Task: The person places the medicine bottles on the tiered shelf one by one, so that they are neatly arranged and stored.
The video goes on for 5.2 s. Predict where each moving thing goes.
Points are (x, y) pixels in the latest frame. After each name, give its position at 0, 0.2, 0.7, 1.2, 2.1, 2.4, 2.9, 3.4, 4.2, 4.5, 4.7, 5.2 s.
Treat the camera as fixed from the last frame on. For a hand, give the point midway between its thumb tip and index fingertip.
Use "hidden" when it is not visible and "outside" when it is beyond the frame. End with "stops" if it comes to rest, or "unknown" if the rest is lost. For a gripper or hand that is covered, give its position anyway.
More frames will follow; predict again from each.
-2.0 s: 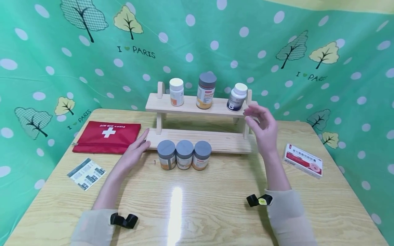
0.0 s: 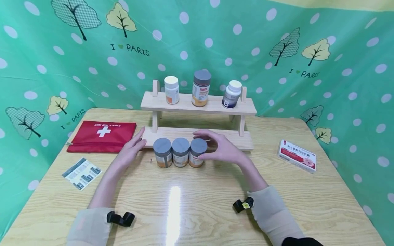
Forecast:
gray-capped bottle with orange and white label: (198, 153) (198, 153) (198, 153) (198, 153) (205, 145) (213, 139) (225, 132) (228, 130) stops
right hand: (193, 146) (192, 148) (191, 151) (191, 151) (200, 140) (208, 133) (221, 125) (224, 123) (226, 122) (226, 122) (226, 121) (232, 117)

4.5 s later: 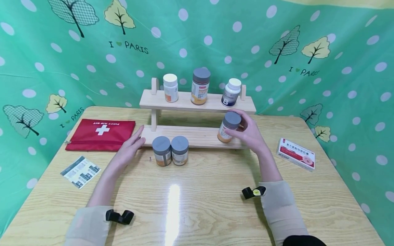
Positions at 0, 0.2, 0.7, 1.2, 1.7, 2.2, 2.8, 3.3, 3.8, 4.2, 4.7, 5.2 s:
gray-capped bottle with orange and white label: (180, 150) (180, 150) (180, 150) (180, 150) (180, 150) (180, 150) (180, 150) (180, 150) (180, 151) (180, 151) (182, 150) (186, 142)
right hand: (225, 120) (225, 120) (232, 115) (239, 104) (218, 103) (193, 116) (178, 130) (173, 141) (172, 146) (173, 147) (174, 146) (181, 134)

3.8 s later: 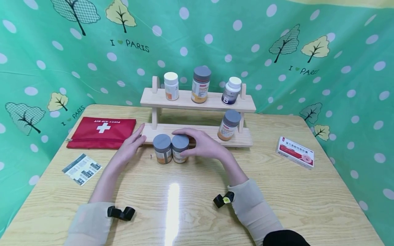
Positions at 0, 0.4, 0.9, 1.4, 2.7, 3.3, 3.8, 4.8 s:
gray-capped bottle with orange and white label: (180, 149) (180, 149) (183, 148) (187, 139) (197, 125) stops
right hand: (173, 144) (174, 145) (175, 143) (182, 132) (193, 115) stops

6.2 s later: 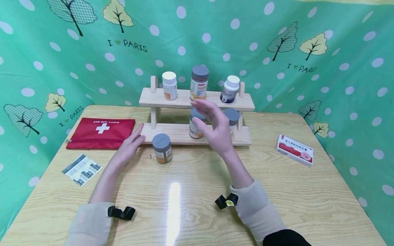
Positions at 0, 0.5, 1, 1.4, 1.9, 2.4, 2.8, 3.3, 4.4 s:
gray-capped bottle with orange and white label: (163, 148) (163, 148) (163, 148) (162, 148) (162, 149) (162, 147) (163, 140) (166, 126) (168, 121)
right hand: (193, 109) (166, 128) (157, 140) (155, 143) (154, 144) (155, 141) (155, 134) (159, 118) (162, 114)

